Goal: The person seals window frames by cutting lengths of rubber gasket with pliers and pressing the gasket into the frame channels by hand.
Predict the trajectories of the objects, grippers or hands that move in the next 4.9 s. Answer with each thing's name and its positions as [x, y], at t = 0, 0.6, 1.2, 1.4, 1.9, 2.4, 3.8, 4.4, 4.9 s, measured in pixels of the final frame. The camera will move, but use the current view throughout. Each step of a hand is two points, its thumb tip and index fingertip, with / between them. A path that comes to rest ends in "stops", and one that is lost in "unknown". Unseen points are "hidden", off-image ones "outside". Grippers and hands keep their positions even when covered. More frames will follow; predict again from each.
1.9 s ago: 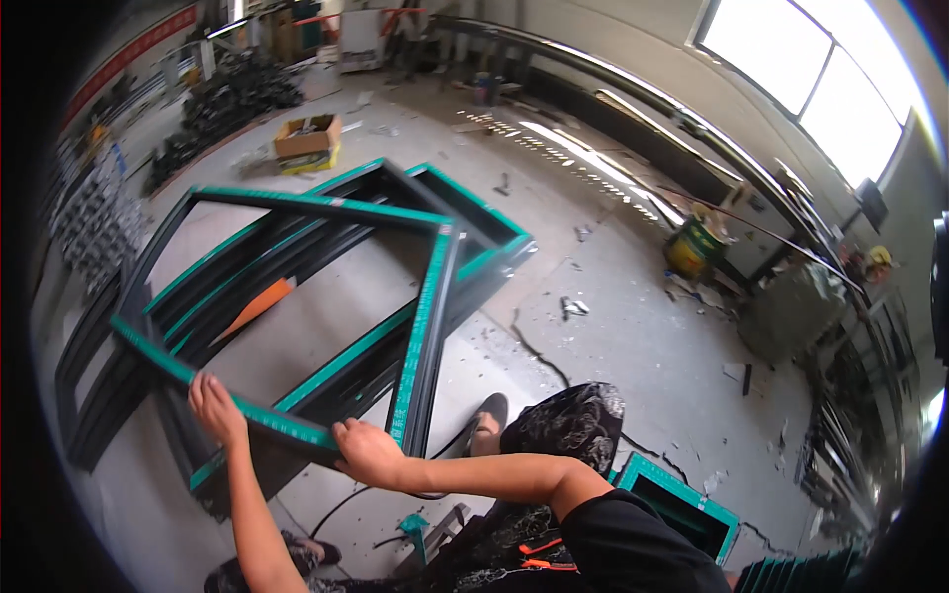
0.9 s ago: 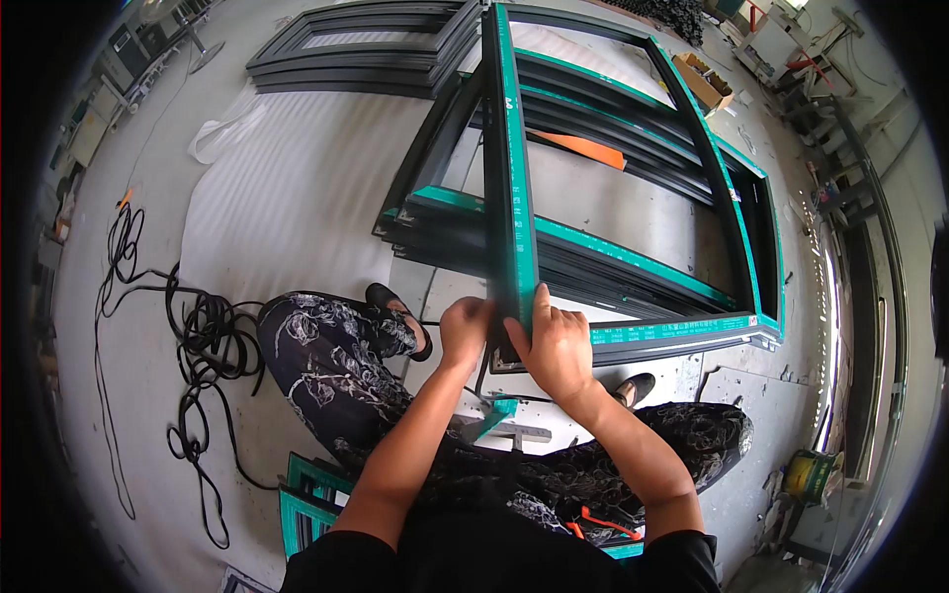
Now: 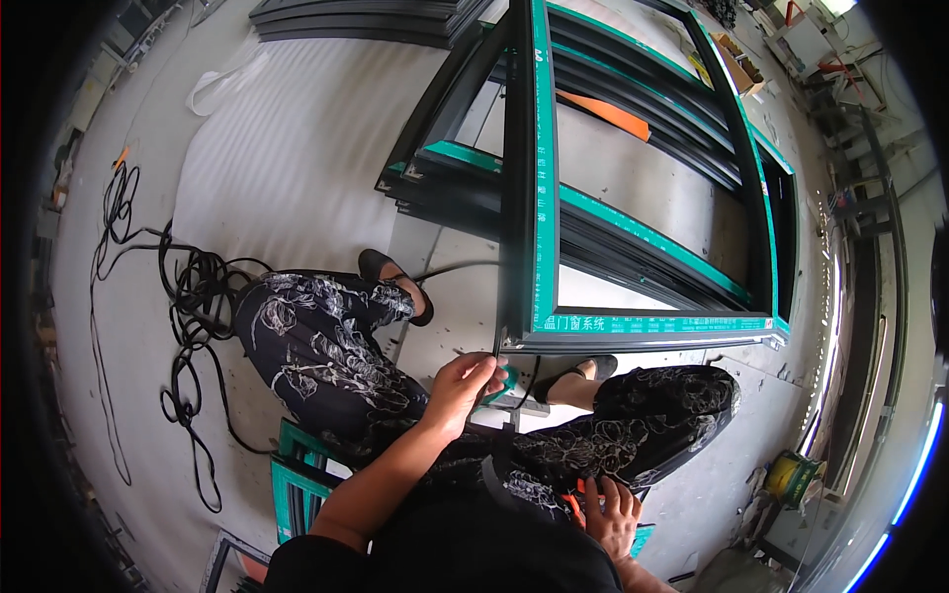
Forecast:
orange-handled pliers: [578, 504] [596, 458] [519, 397] [520, 397] [519, 393] [523, 395] [580, 499] stops
left hand: [491, 361]/[503, 366] [486, 358]/[491, 365] [473, 364]/[472, 358] [469, 367]/[471, 356] [469, 371]/[470, 359] [472, 371]/[474, 360] [487, 306]/[474, 301] [492, 289]/[475, 291] [492, 287]/[491, 297]
right hand: [572, 512]/[589, 481] [621, 494]/[554, 445] [519, 428]/[516, 385] [520, 428]/[515, 386] [525, 421]/[520, 384] [526, 422]/[522, 388] [499, 397]/[508, 392] [526, 387]/[528, 379] [510, 387]/[514, 374]

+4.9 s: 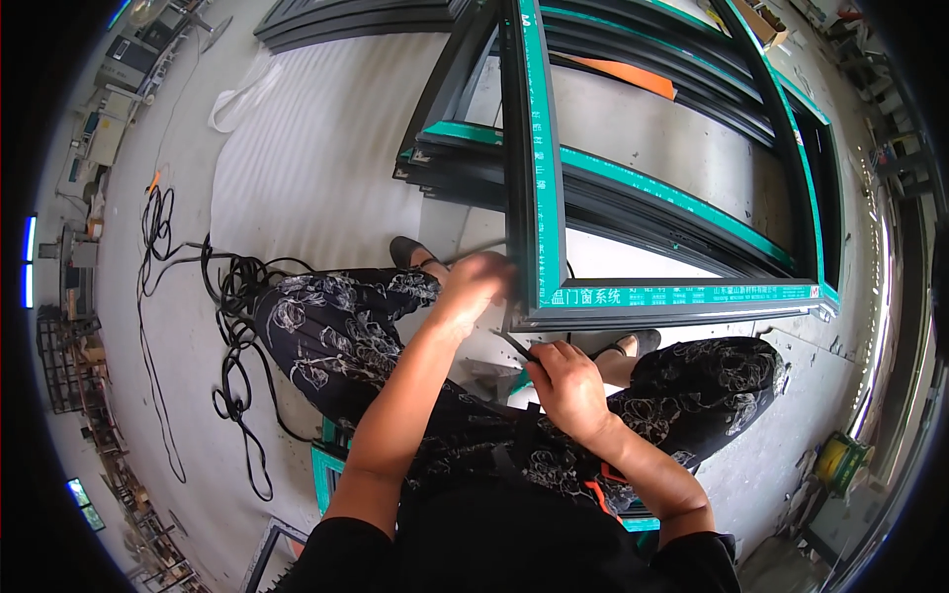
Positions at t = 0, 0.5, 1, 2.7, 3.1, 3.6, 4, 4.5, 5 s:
black window frame with green tape: [652, 145] [654, 144] [657, 141] [655, 139] [657, 139] [656, 141] [655, 140] [658, 137] [632, 103]
black rubber gasket strip: [517, 347] [526, 342] [530, 332] [530, 332] [530, 330] [530, 332] [531, 334] [535, 327] [624, 312]
left hand: [511, 264]/[512, 274] [514, 286]/[517, 288] [519, 299]/[521, 305] [514, 294]/[502, 297] [516, 292]/[498, 294] [517, 323]/[521, 330] [525, 335]/[529, 341] [529, 327]/[539, 329] [458, 271]/[464, 280]
right hand: [533, 367]/[536, 354] [547, 359]/[545, 347] [560, 352]/[551, 333] [551, 353]/[543, 334] [548, 344]/[543, 333] [552, 342]/[545, 328] [553, 352]/[546, 330] [551, 350]/[544, 328] [688, 322]/[682, 299]

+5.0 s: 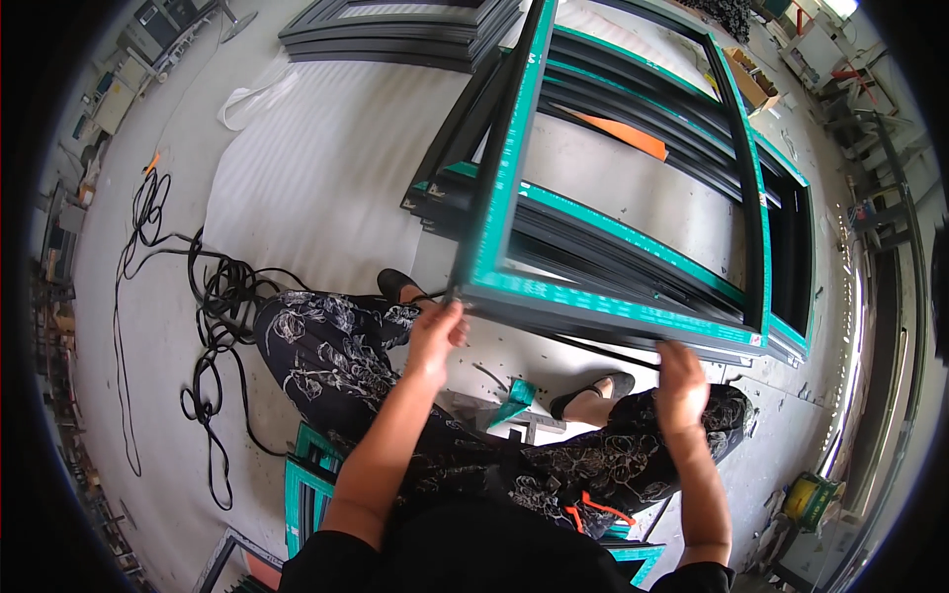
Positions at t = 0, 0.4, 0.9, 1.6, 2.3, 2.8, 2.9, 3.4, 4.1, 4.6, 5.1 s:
black rubber gasket strip: [608, 353] [656, 359] [645, 381] [630, 354] [648, 349] [714, 381] [713, 384] [595, 352] [695, 356] [690, 361] [684, 359]
left hand: [456, 303]/[460, 312] [439, 277]/[442, 285] [450, 279]/[448, 285] [471, 287]/[469, 292] [506, 295]/[503, 300] [500, 292]/[499, 296] [493, 294]/[494, 298] [522, 306]/[524, 310] [526, 306]/[523, 307] [538, 312]/[534, 315] [571, 317]/[567, 322]
right hand: [665, 364]/[661, 344] [723, 362]/[738, 349] [720, 365]/[731, 354] [700, 358]/[697, 371] [705, 377]/[708, 364] [878, 437]/[884, 427] [878, 437]/[883, 428] [591, 394]/[608, 340] [752, 373]/[747, 358] [719, 380]/[721, 372] [715, 378]/[717, 376]

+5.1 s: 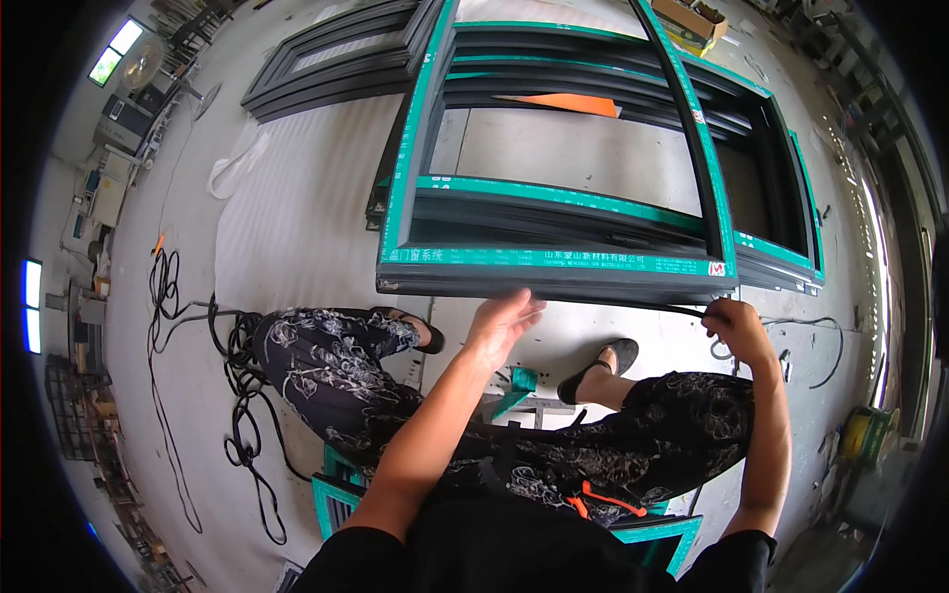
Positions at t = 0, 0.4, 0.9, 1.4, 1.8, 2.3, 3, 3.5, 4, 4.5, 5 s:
black window frame with green tape: [552, 133] [559, 136] [570, 134] [579, 139] [571, 148] [571, 128] [568, 127] [536, 140] [544, 154] stops
black rubber gasket strip: [660, 307] [664, 308] [684, 304] [685, 310] [679, 313] [685, 303] [731, 340] [648, 315] [616, 372] [605, 375] [562, 381]
left hand: [524, 291]/[525, 297] [537, 292]/[538, 298] [576, 298]/[579, 300] [596, 299]/[596, 302] [574, 308]/[573, 308] [343, 302]/[365, 303] [451, 247]/[441, 255] [388, 194]/[373, 189] [465, 280]/[473, 280] [461, 268]/[469, 278] [475, 291]/[482, 297]
right hand: [707, 321]/[709, 319] [704, 315]/[706, 319] [701, 310]/[707, 318] [697, 312]/[705, 323] [696, 316]/[704, 327] [721, 302]/[727, 289] [594, 342]/[614, 338] [544, 335]/[534, 304] [573, 398]/[565, 385] [568, 397]/[563, 386] [563, 397]/[561, 386]

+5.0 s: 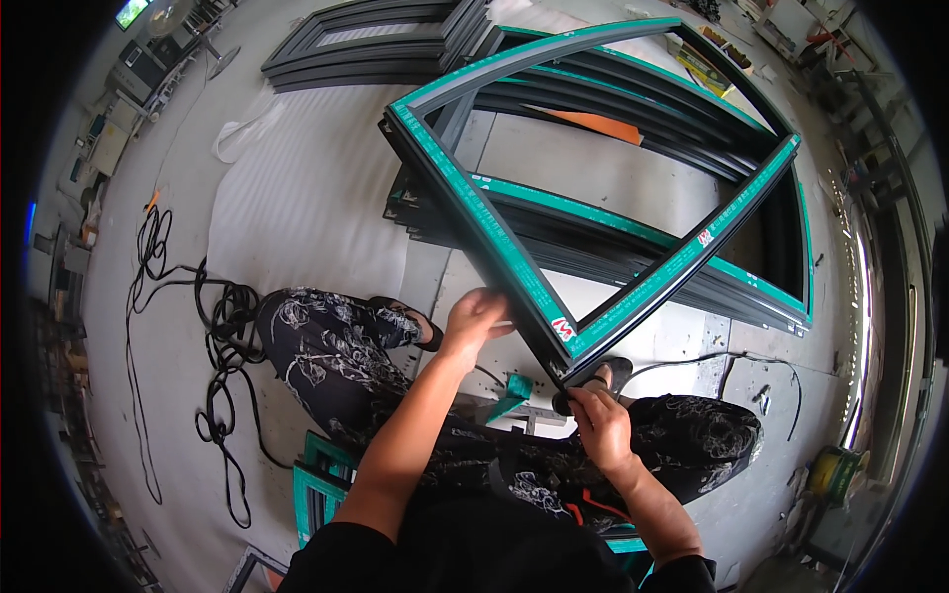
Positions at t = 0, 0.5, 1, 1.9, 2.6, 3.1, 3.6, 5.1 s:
black window frame with green tape: [593, 175] [594, 173] [595, 171] [592, 177] [602, 167] [595, 166] [580, 157] [582, 164]
orange-handled pliers: [592, 506] [592, 506] [592, 506] [592, 506] [592, 506] [592, 506] [592, 506] [516, 371]
black rubber gasket strip: [571, 390] [562, 388] [557, 381] [553, 378] [570, 408] [570, 408] [474, 373] [501, 358]
left hand: [501, 292]/[505, 299] [514, 310]/[512, 304] [531, 332]/[533, 330] [550, 368]/[550, 366] [496, 291]/[518, 288] [429, 242]/[453, 257] [442, 326]/[477, 335] [462, 341]/[472, 348]
right hand: [575, 405]/[575, 394] [570, 403]/[569, 393] [572, 399]/[571, 388] [568, 397]/[569, 385] [641, 242]/[659, 258] [576, 243]/[592, 263] [599, 320]/[603, 300] [519, 390]/[505, 361]

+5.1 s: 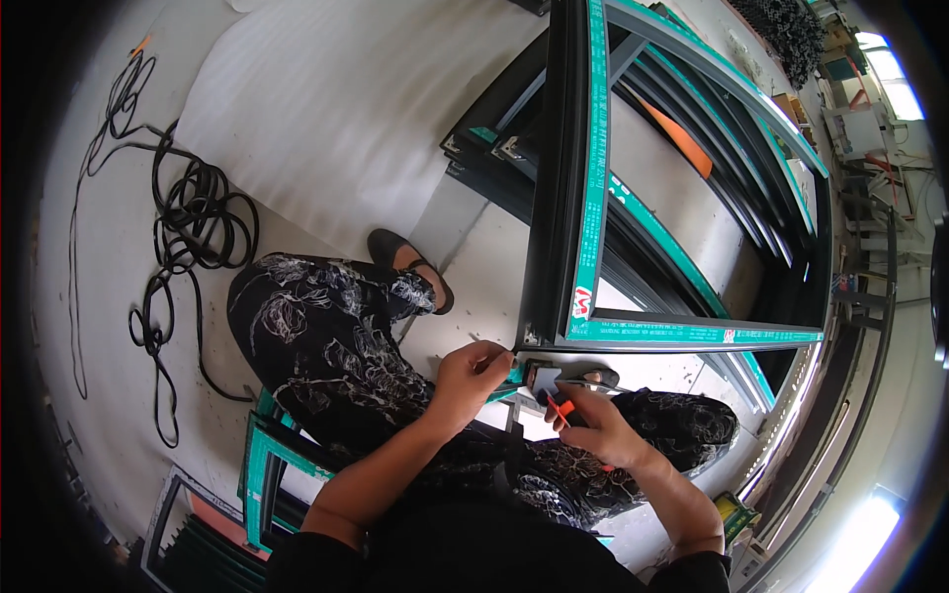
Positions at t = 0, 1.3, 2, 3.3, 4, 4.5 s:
orange-handled pliers: [560, 408] [566, 395] [567, 395] [577, 509] stops
black rubber gasket strip: [513, 354] [521, 371] [523, 374] [502, 370] [505, 325] [494, 317]
left hand: [508, 356]/[512, 361] [509, 364]/[508, 374] [513, 368]/[509, 374] [506, 339]/[501, 338] [507, 312]/[490, 308] [492, 310]/[481, 317]
right hand: [564, 434]/[548, 390] [570, 421]/[548, 387] [566, 419]/[548, 390] [540, 431]/[548, 406] [539, 367]/[530, 340] [538, 366]/[531, 338]

